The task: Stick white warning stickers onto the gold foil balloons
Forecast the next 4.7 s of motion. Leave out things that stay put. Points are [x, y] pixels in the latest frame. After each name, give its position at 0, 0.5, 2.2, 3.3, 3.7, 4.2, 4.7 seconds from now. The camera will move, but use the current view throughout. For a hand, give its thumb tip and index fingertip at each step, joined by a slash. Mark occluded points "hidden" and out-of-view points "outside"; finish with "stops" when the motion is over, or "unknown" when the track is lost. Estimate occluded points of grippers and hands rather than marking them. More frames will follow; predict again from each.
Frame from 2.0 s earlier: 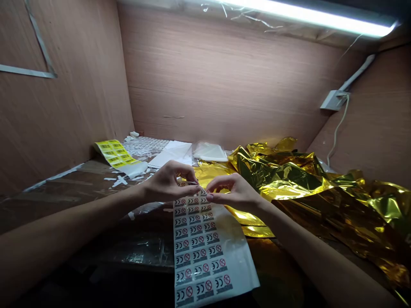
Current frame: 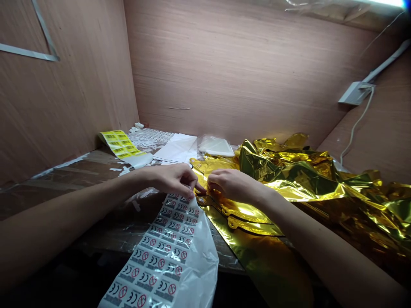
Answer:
white warning sticker sheet: [179, 254] [189, 257] [192, 249] [189, 251] [189, 248] [208, 212] [218, 205]
gold foil balloon: [254, 208] [254, 206] [284, 184] [292, 171] [314, 184] stops
right hand: [213, 186]/[215, 191] [211, 183]/[213, 187] [237, 191]/[235, 188] [276, 164]/[269, 166] [234, 164]/[233, 168] [216, 200]/[207, 180] [224, 163]/[231, 182]

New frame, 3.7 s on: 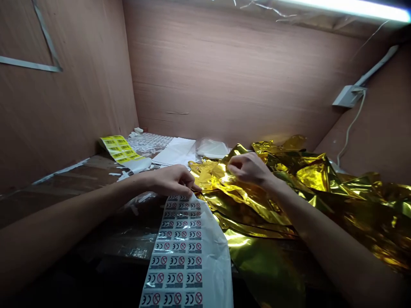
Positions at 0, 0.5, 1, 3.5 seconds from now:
white warning sticker sheet: [186, 252] [205, 215] [216, 208] [293, 224]
left hand: [192, 197]/[182, 193] [191, 174]/[183, 176] [194, 174]/[187, 178] outside
right hand: [231, 167]/[230, 171] [213, 203]/[204, 183] [221, 167]/[228, 185] outside

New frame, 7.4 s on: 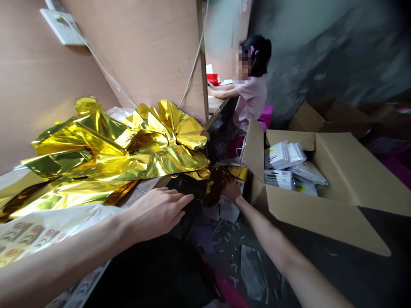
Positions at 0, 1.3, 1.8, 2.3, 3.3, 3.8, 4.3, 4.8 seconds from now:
white warning sticker sheet: [45, 240] hidden outside outside outside outside outside outside
left hand: [184, 210]/[196, 198] outside outside unknown

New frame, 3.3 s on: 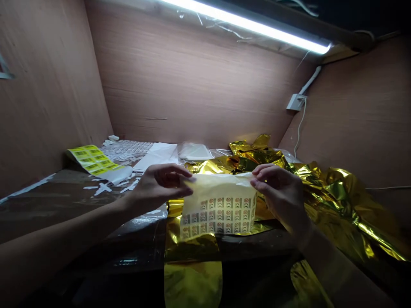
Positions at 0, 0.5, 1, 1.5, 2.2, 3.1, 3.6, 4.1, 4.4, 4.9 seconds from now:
white warning sticker sheet: [220, 205] [210, 198] [200, 197] [204, 207] [205, 222] [211, 222] [101, 248] [148, 259] [175, 266] [173, 269]
gold foil balloon: [260, 210] [260, 210] [260, 210] [260, 210] [260, 210] [260, 210] [260, 210] [232, 206] [233, 214] [235, 215]
left hand: [192, 193]/[190, 178] [192, 188]/[191, 164] [192, 184]/[190, 170] [187, 181]/[189, 170] [195, 189]/[194, 194] [195, 193]/[184, 205] [162, 190]/[147, 203] unknown
right hand: [252, 181]/[260, 179] [237, 189]/[240, 169] [215, 185]/[217, 165] [206, 182]/[204, 182] [200, 190]/[200, 189] [198, 192]/[195, 193] [207, 165]/[206, 167] [203, 197]/[201, 186] [207, 218]/[199, 188] [214, 218]/[200, 191]

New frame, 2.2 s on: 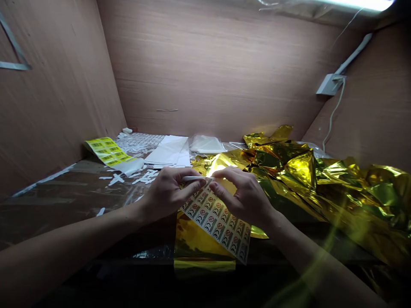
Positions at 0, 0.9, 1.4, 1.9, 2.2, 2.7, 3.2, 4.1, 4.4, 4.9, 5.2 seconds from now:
white warning sticker sheet: [217, 218] [226, 219] [129, 223] [168, 240] [189, 249] [186, 253] [188, 253] [245, 264] [241, 258] [241, 244] [244, 241]
gold foil balloon: [290, 201] [290, 201] [290, 201] [248, 202] [248, 211] [250, 213] [253, 198] [265, 193] [265, 194] [252, 193] [255, 194]
left hand: [206, 183]/[206, 188] [207, 188]/[195, 200] [170, 183]/[156, 195] unknown
right hand: [212, 184]/[212, 183] [210, 186]/[207, 187] [220, 157]/[218, 159] [215, 192]/[213, 180] [219, 215]/[210, 182] [227, 215]/[211, 185] [236, 204]/[222, 178] [239, 198]/[228, 169] [249, 202]/[234, 169] [215, 199]/[211, 173] [223, 197]/[220, 173]

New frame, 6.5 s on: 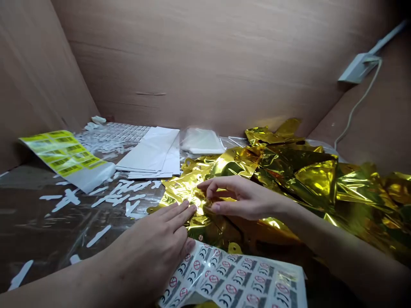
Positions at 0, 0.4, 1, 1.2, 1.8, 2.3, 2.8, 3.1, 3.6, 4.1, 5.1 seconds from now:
white warning sticker sheet: [234, 281] [234, 269] [261, 283] [261, 280] [262, 275] [265, 281] [266, 284] [266, 285] [268, 288] [267, 289] outside
gold foil balloon: [263, 218] [254, 212] [269, 212] [266, 215] [263, 215] [264, 219] [265, 222] [266, 223] [268, 223] [266, 218] [266, 217]
left hand: [193, 240]/[193, 239] [192, 240]/[191, 240] [252, 270]/[240, 261] [254, 267]/[235, 263] [251, 259]/[240, 256] [261, 276]/[245, 259] [260, 274]/[243, 260] [261, 274]/[243, 260] [260, 277]/[243, 263] [262, 283]/[246, 264] [252, 282]/[250, 266]
right hand: [215, 210]/[213, 204] [224, 192]/[230, 195] [215, 194]/[218, 199] [205, 197]/[209, 204] [206, 198]/[210, 207] [208, 200]/[208, 206] [209, 201]/[209, 209] [209, 200]/[210, 208] [209, 201]/[208, 206] [204, 198]/[198, 187] unknown

